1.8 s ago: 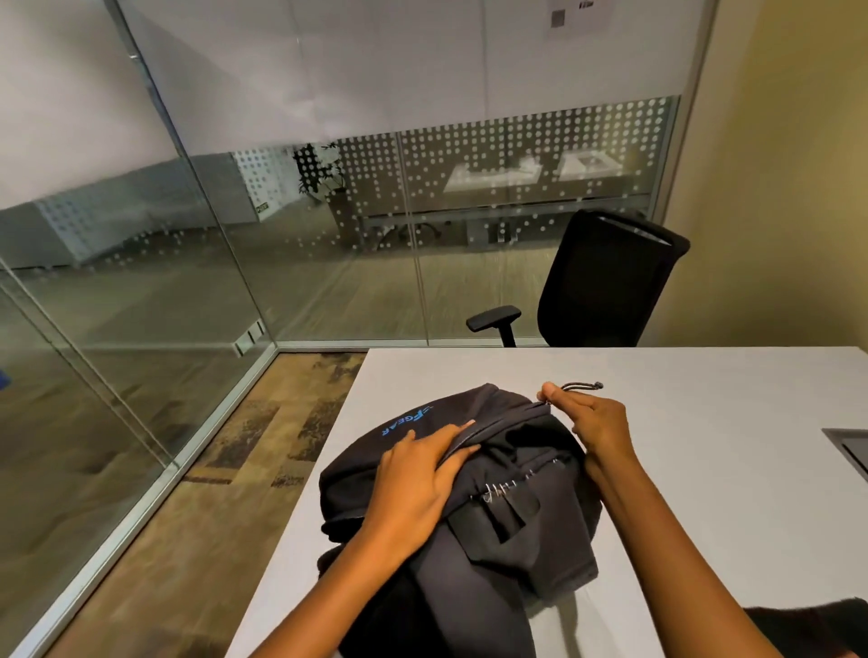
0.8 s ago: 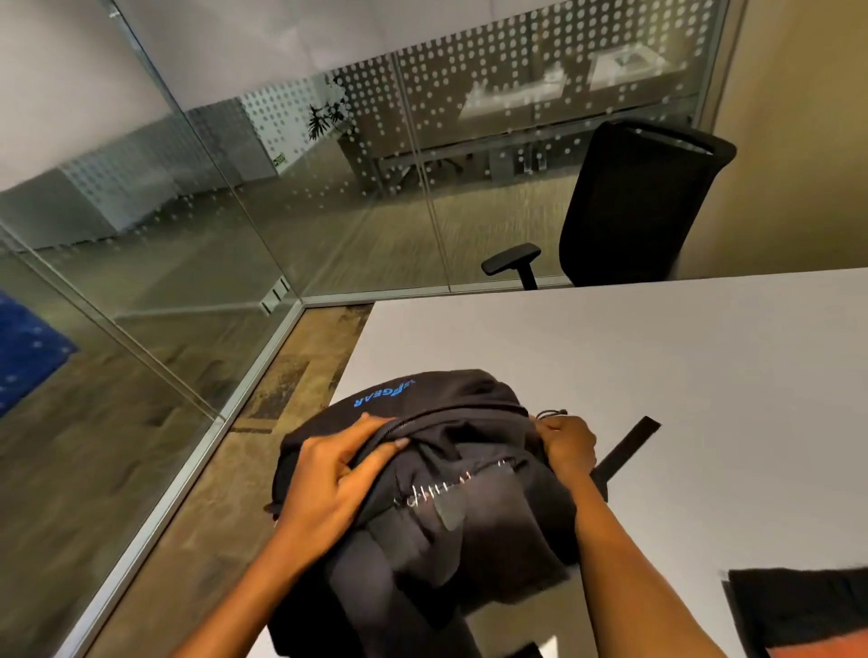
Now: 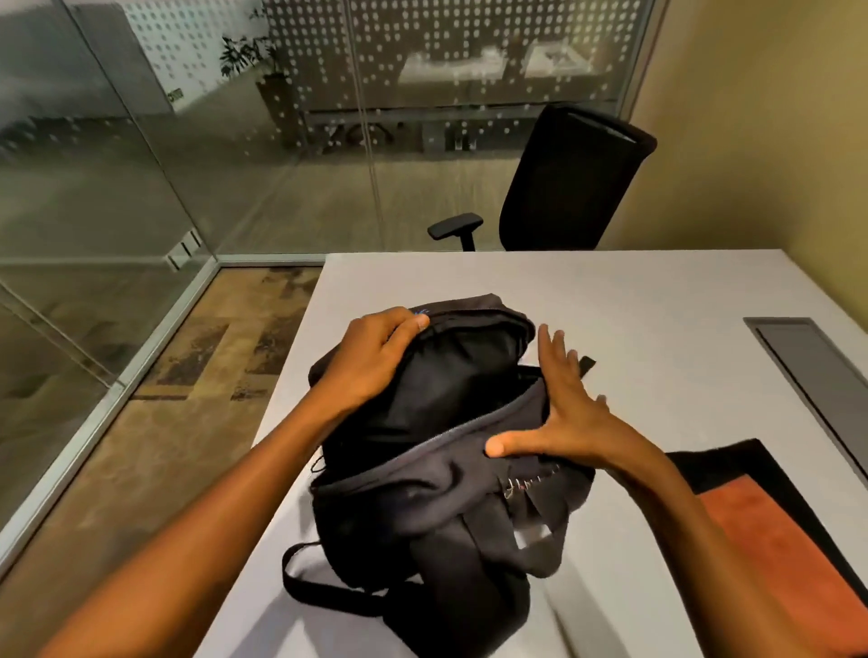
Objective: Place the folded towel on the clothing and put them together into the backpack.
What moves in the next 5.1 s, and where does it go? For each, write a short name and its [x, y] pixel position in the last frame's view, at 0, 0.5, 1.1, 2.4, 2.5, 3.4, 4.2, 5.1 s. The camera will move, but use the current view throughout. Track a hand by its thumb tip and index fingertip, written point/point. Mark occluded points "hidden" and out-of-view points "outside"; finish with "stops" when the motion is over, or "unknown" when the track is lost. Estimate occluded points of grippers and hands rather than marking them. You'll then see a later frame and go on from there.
dark backpack with blue logo: [441, 448] [439, 477] [438, 422] [454, 382] [459, 385] [454, 385] [457, 387] [399, 395]
folded orange towel: [784, 559] [784, 559] [784, 559] [774, 566] [770, 560] [665, 480] [663, 455] [460, 338]
folded black clothing: [773, 495] [773, 495] [773, 495] [823, 605] [823, 602] [696, 517] [700, 484] [466, 347]
left hand: [423, 318]/[418, 347] [387, 268]/[381, 303] [365, 167]/[354, 187] [438, 238]/[428, 270] [438, 242]/[429, 273] [432, 254]/[429, 282] [432, 251]/[421, 281] [405, 225]/[405, 242]
right hand: [486, 448]/[537, 323] [559, 610]/[601, 470] [541, 535]/[544, 508] [673, 551]/[739, 509] [663, 537]/[728, 501] [668, 596]/[667, 481] [649, 522]/[655, 457] [469, 443]/[462, 344]

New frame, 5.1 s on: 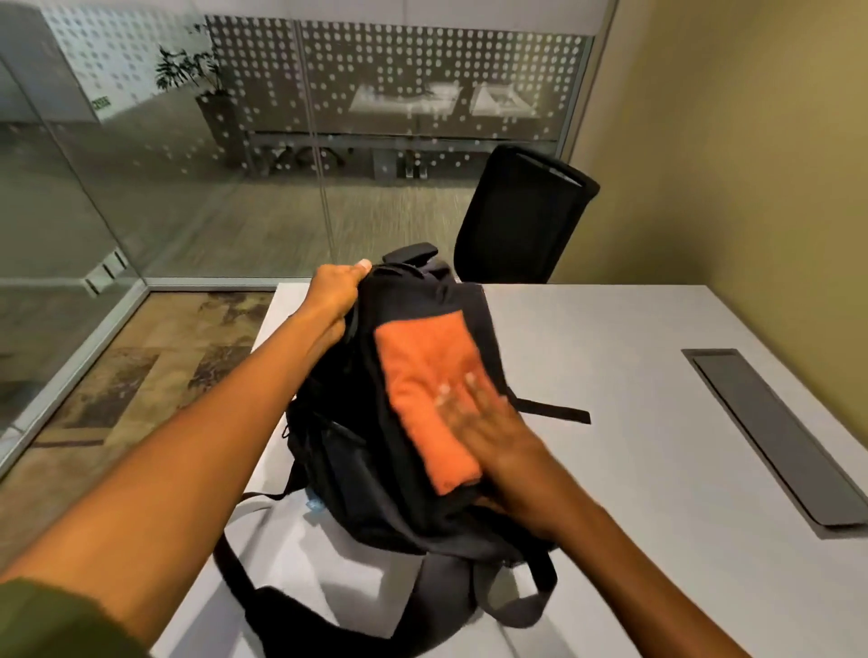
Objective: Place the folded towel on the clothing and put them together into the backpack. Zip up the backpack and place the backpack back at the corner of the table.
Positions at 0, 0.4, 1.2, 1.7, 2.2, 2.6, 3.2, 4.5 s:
dark backpack with blue logo: [364, 448] [385, 402] [395, 428] [399, 445] [424, 453] [414, 456] [401, 448] [408, 431]
folded orange towel: [437, 393] [408, 446] [380, 474] stops
folded black clothing: [441, 400] [439, 429] [441, 493] stops
left hand: [368, 264]/[369, 283] [364, 251]/[367, 272] [361, 257]/[374, 276] [369, 277]/[383, 298] [370, 304]/[383, 328] [325, 298]/[339, 313] [296, 439]/[293, 433] [258, 389]/[275, 390]
right hand: [443, 500]/[434, 395] [450, 513]/[402, 448] [462, 501]/[495, 461] [465, 455]/[474, 461] [495, 388]/[483, 380] [452, 341]/[481, 300] [463, 325]/[462, 297] [474, 383]/[463, 372]

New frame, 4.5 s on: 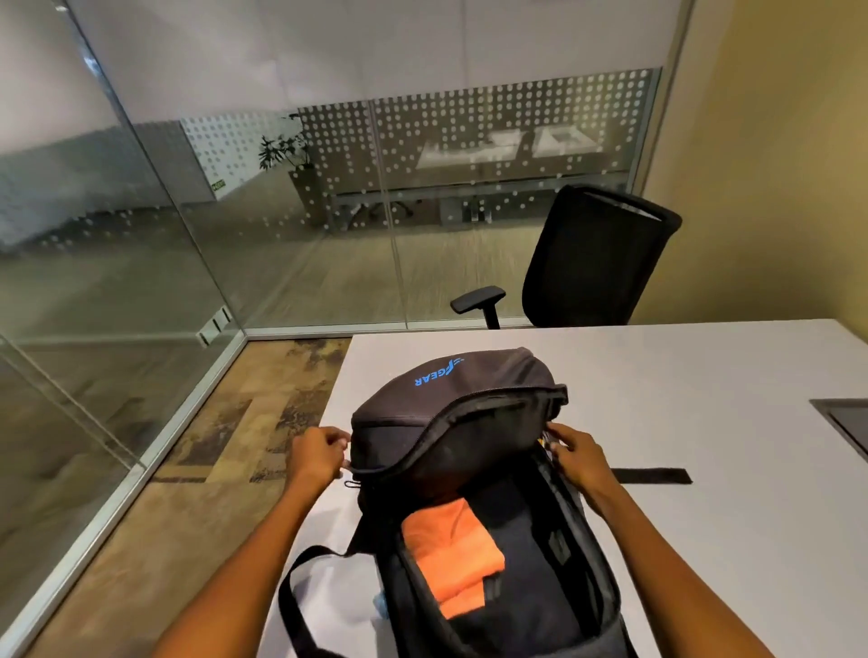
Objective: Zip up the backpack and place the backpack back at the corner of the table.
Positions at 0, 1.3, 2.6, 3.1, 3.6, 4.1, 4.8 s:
dark backpack with blue logo: [481, 495] [494, 522] [497, 502] [496, 494] [520, 517] [522, 560] [507, 591]
left hand: [335, 445]/[350, 447] [547, 411]/[537, 417] [535, 432]/[525, 437] [533, 418]/[531, 425] [518, 404]/[518, 406] [553, 417]/[546, 422] [622, 512]/[641, 521]
right hand: [552, 444]/[539, 430] [578, 439]/[573, 436] [553, 415]/[552, 417] [583, 466]/[579, 453] [627, 523]/[628, 503] [656, 534]/[652, 525] [613, 543]/[578, 502]

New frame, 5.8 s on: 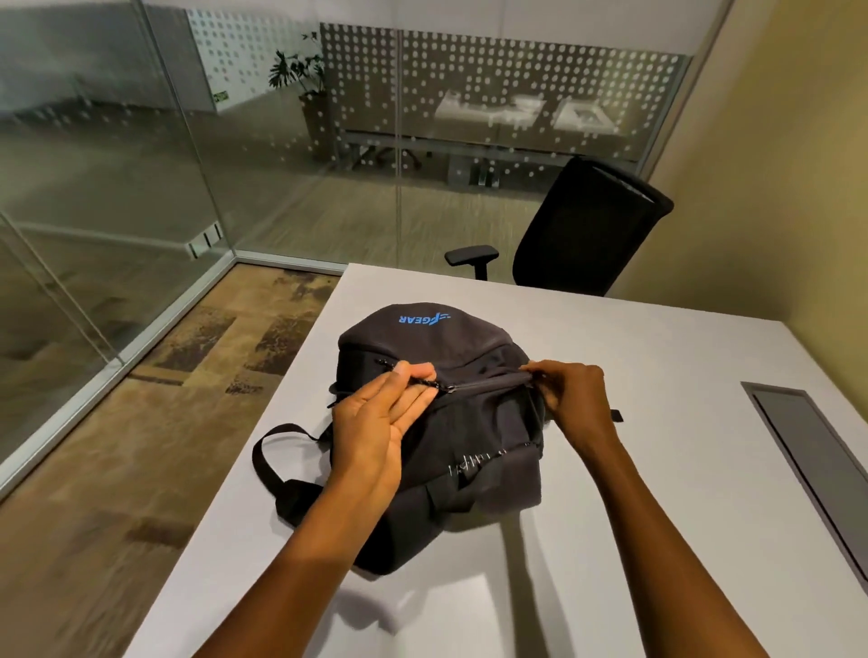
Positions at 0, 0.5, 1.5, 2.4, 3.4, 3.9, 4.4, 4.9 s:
dark backpack with blue logo: [434, 421] [422, 417] [451, 430] [483, 430] [479, 439] [650, 464] outside outside
left hand: [407, 363]/[425, 365] [369, 361]/[381, 363] [331, 379]/[330, 390] [372, 361]/[365, 346] [476, 328]/[475, 334] [682, 343]/[671, 339] outside outside
right hand: [533, 383]/[522, 368] [449, 389]/[442, 394] [411, 438]/[400, 434] [588, 456]/[568, 442] [550, 407]/[555, 418] [849, 421]/[860, 434] outside outside

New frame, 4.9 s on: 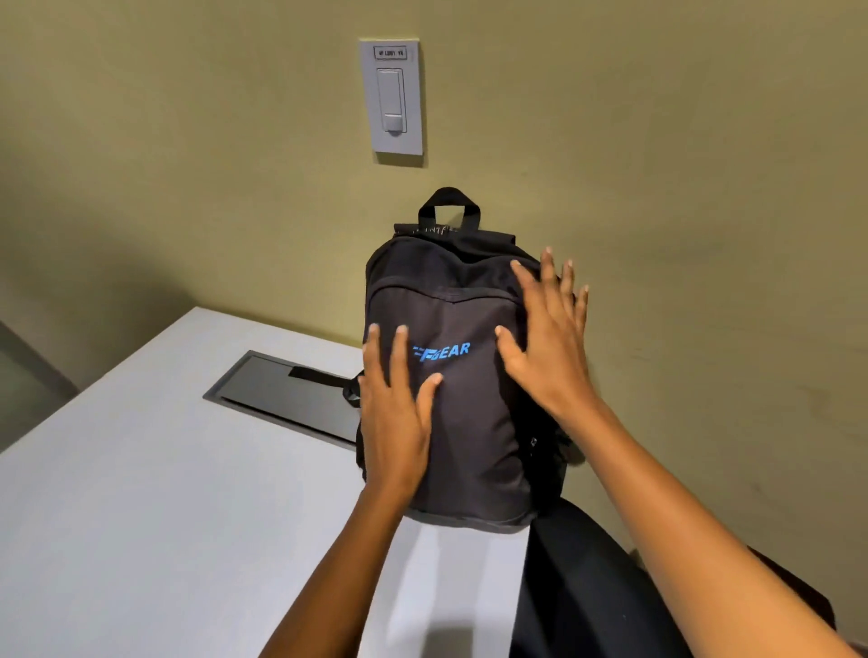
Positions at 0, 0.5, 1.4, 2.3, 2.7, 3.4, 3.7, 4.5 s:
dark backpack with blue logo: [458, 380] [465, 394] [457, 374] [457, 358] stops
black office chair with grey trim: [604, 604] [604, 604] [604, 604] [604, 604] outside outside outside outside
left hand: [444, 366]/[403, 323] [466, 457]/[436, 331] [472, 508]/[447, 406] unknown
right hand: [494, 323]/[515, 265] [460, 434]/[465, 311] [473, 481]/[463, 362] outside unknown

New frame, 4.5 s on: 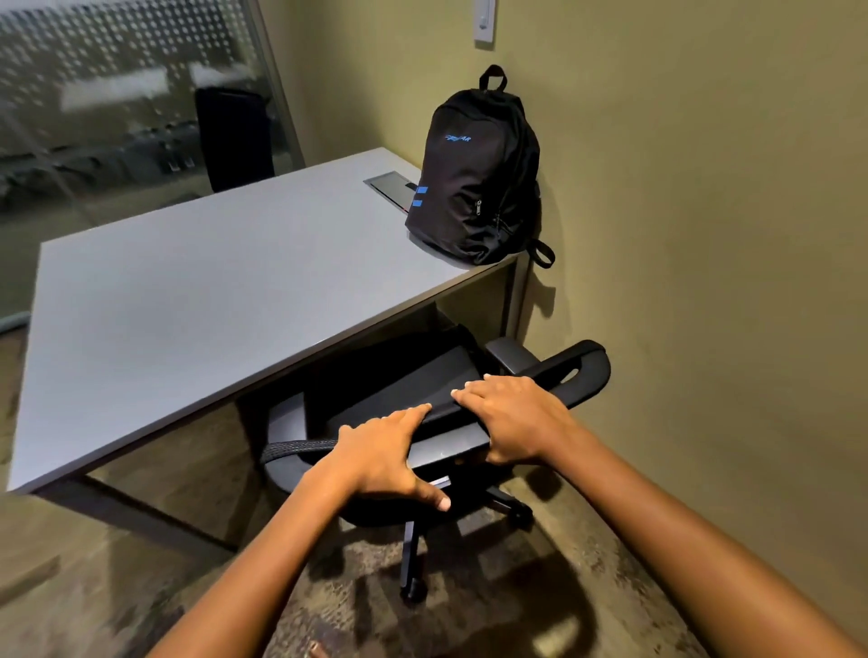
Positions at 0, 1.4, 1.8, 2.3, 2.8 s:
black office chair with grey trim: [427, 441] [299, 368] [277, 358] [260, 361] [258, 365]
left hand: [450, 503]/[431, 397] [296, 367]/[263, 316] [280, 357]/[249, 307] [266, 359]/[237, 303] [257, 339]/[227, 300]
right hand: [470, 443]/[446, 379] [305, 352]/[298, 310] [287, 341]/[274, 294] [276, 349]/[265, 292] [280, 365]/[262, 295]

